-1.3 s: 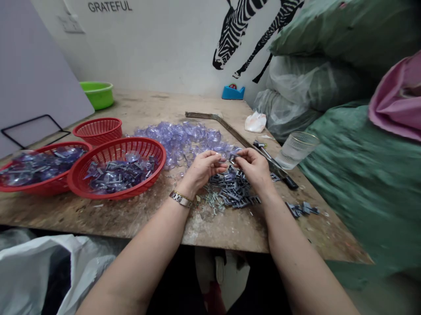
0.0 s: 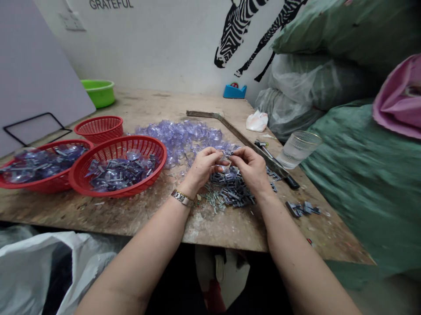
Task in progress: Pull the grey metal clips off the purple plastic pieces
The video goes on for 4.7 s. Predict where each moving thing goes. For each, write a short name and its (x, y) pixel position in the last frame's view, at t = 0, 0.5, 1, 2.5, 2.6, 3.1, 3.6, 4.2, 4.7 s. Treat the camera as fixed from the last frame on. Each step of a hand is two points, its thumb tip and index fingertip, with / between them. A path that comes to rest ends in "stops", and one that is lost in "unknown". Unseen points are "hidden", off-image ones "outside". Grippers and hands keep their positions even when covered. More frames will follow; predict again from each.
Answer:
left hand: (227, 153)/(218, 156) (226, 154)/(220, 157) (223, 153)/(218, 156) (223, 155)/(220, 159) (223, 155)/(220, 160) (224, 154)/(220, 159) (224, 154)/(220, 158) (219, 154)/(218, 155) (215, 152)/(215, 153)
right hand: (230, 157)/(232, 158) (230, 156)/(231, 156) (229, 157)/(230, 156) (227, 159)/(229, 161) (227, 158)/(230, 162) (228, 158)/(228, 152) (231, 154)/(230, 150) (227, 156)/(225, 153) (228, 160)/(221, 153)

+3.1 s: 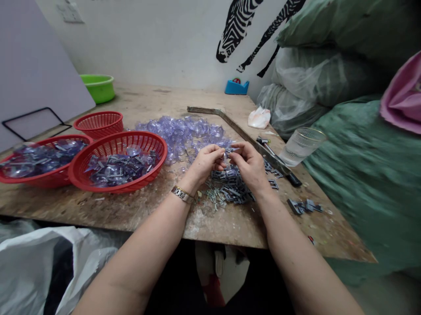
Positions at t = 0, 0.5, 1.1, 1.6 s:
left hand: (226, 150)/(222, 155) (226, 150)/(221, 154) (221, 150)/(219, 151) (216, 148)/(216, 150)

